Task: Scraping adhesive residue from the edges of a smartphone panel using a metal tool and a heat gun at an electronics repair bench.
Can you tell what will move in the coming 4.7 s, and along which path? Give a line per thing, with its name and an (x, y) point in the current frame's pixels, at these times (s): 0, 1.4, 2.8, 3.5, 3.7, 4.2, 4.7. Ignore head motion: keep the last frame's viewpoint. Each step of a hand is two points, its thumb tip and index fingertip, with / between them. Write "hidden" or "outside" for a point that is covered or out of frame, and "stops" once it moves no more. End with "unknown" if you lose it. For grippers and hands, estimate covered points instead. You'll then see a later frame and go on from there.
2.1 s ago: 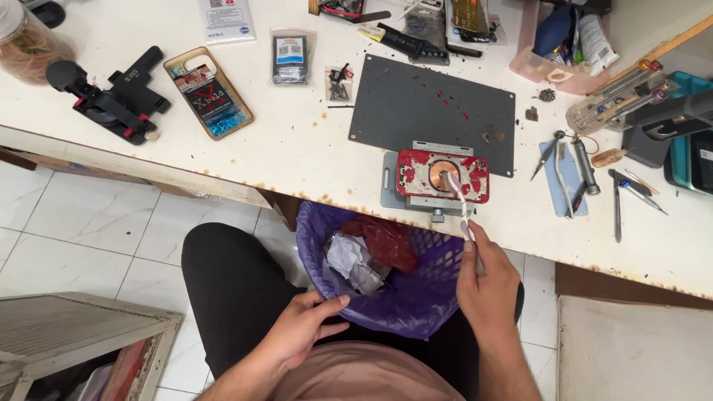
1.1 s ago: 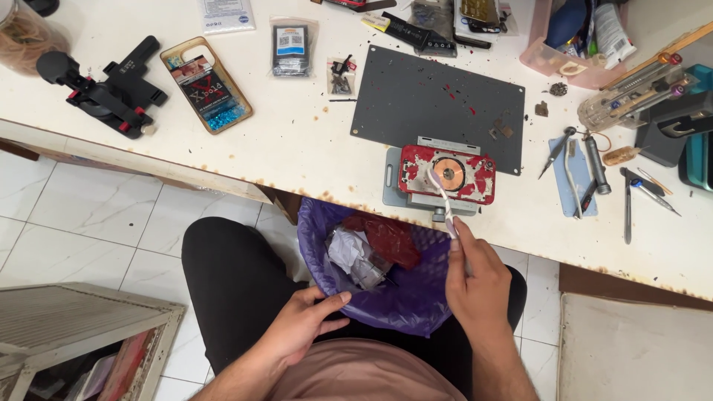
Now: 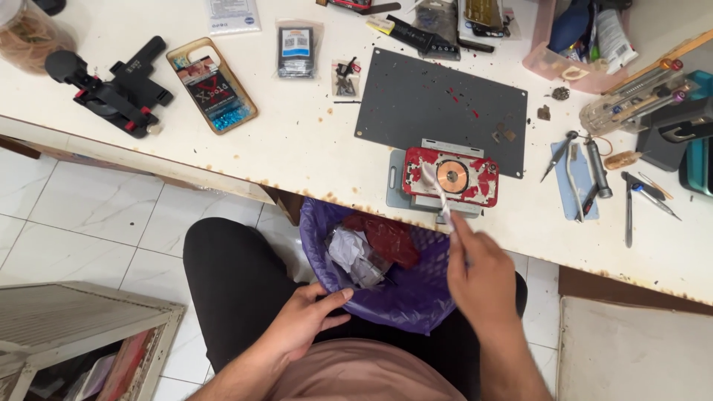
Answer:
white toothbrush: (446, 209) (453, 244) (442, 246) (449, 232) (469, 221) (437, 237) (432, 229)
right hand: (456, 240)/(451, 213) (461, 273)/(460, 251) (453, 274)/(451, 252) (459, 260)/(454, 238) (474, 250)/(473, 229) (449, 266)/(443, 242) (443, 256)/(437, 233)

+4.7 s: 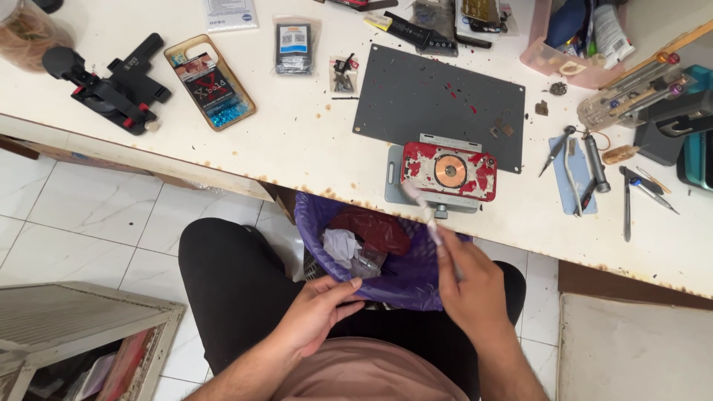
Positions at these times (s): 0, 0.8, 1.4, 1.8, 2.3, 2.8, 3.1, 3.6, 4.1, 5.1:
white toothbrush: (431, 224) (455, 184) (458, 212) (419, 237) (416, 227) (428, 232) (432, 238) (452, 239) (451, 237) (420, 239)
left hand: (357, 282)/(356, 291) (353, 280)/(350, 290) (355, 279)/(358, 285) (353, 278)/(345, 292) (352, 279)/(354, 286) (354, 278)/(351, 288) (354, 278)/(353, 289) (357, 280)/(347, 294) (350, 274)/(325, 293) (351, 275)/(331, 293)
right hand: (442, 251)/(436, 228) (461, 205)/(455, 183) (466, 239)/(464, 218) (433, 263)/(427, 243) (430, 250)/(424, 231) (434, 251)/(432, 231) (444, 263)/(441, 243) (459, 258)/(458, 241) (458, 257)/(457, 238) (438, 270)/(433, 249)

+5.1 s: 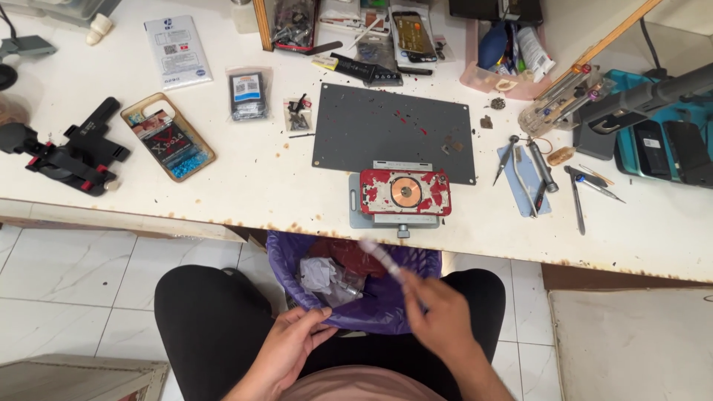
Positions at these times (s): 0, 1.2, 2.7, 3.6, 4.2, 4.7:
white toothbrush: (388, 262) (410, 248) (400, 248) (428, 215) (450, 229) (456, 233)
left hand: (327, 307)/(307, 329) (330, 310)/(323, 325) stops
right hand: (409, 290)/(402, 270) (423, 272)/(418, 253) (415, 270)/(407, 250) (437, 237)/(434, 218) (456, 252)/(454, 233) (461, 260)/(463, 240)

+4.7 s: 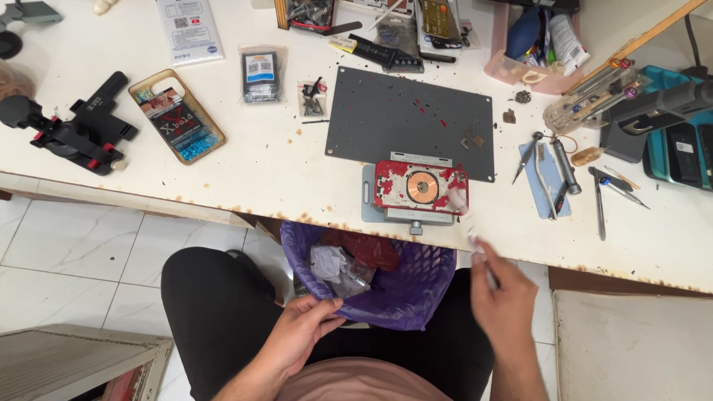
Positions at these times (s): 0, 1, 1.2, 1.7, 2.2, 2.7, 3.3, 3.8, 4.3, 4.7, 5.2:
white toothbrush: (471, 232) (410, 232) (402, 233) (421, 226) (418, 234) (410, 243) (411, 250) (502, 228) (531, 220) (529, 217) (525, 183)
waste basket with purple liner: (367, 273) (357, 273) (356, 273) (357, 272) (357, 270) (356, 265) (361, 266) (367, 262) (389, 262) (391, 264) (386, 269)
left hand: (337, 301)/(328, 317) (337, 299)/(332, 312) (335, 300)/(330, 312) (332, 297)/(317, 314) (330, 287)/(326, 298) (333, 285)/(332, 291) (331, 283)/(320, 299) (340, 263)/(344, 268) (369, 238)/(369, 244) (362, 243)/(360, 247) (377, 249)/(360, 248)
right hand: (476, 260)/(479, 239) (424, 255)/(420, 235) (418, 259)/(412, 238) (432, 255)/(430, 234) (428, 259)/(423, 238) (420, 268)/(416, 245) (419, 275)/(417, 251) (487, 259)/(492, 243) (511, 250)/(517, 233) (512, 249)/(518, 235) (522, 211)/(527, 204)

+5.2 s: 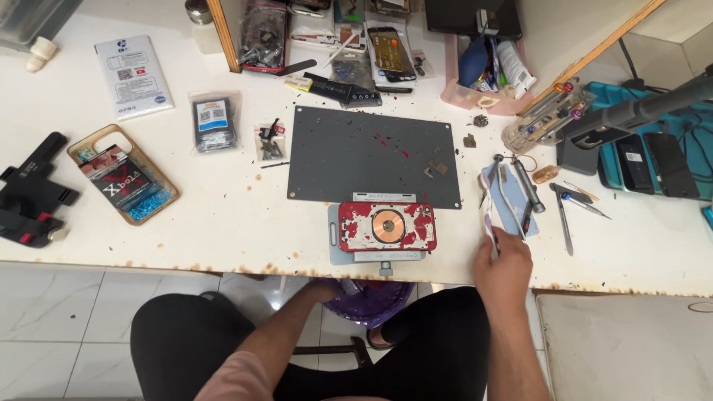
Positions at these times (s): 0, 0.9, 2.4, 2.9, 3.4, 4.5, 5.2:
waste basket with purple liner: (365, 301) (352, 300) (381, 292) hidden hidden (378, 295) (378, 295)
red phone in grey clamp holder: (384, 229) (384, 229) (384, 229) (384, 229) (384, 229) (389, 226) (377, 162)
left hand: (354, 282)/(338, 281) (393, 367)/(399, 314) (361, 307)/(354, 299) unknown
right hand: (489, 237)/(494, 228) (460, 302)/(409, 292) (357, 321)/(355, 303) (414, 308)/(402, 299) (399, 282)/(410, 208) (411, 260)/(372, 188) (391, 203)/(366, 122)

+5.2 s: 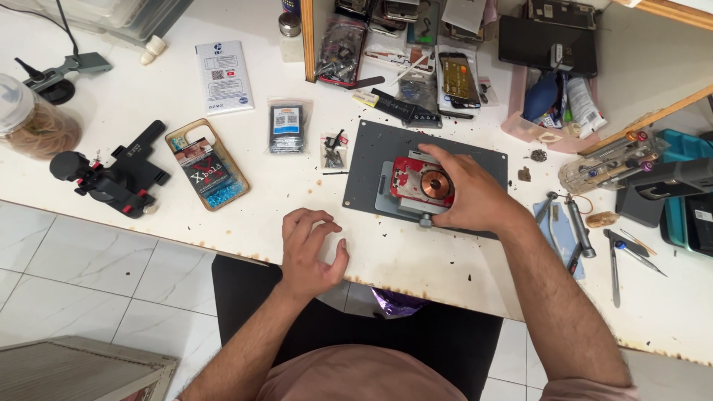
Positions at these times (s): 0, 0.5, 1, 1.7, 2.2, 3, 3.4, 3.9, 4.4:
slim metal scraper knife: (614, 274) (614, 274) (614, 274) (614, 274) (614, 274) (694, 244) outside outside (617, 220)
left hand: (342, 238)/(341, 232) (344, 239)/(344, 234) (345, 234)/(348, 229) (345, 234)/(348, 230) (345, 233)/(348, 229) (345, 236)/(346, 230) (345, 232)/(348, 228) (343, 230)/(346, 229) (360, 236)/(365, 234)
right hand: (435, 227)/(423, 146) (439, 227)/(422, 149) (619, 179)/(622, 202) (543, 247)/(533, 246) (623, 267)/(616, 291) (625, 274)/(619, 266) (624, 295)/(615, 281) (626, 290)/(617, 279) (551, 232)/(548, 217)

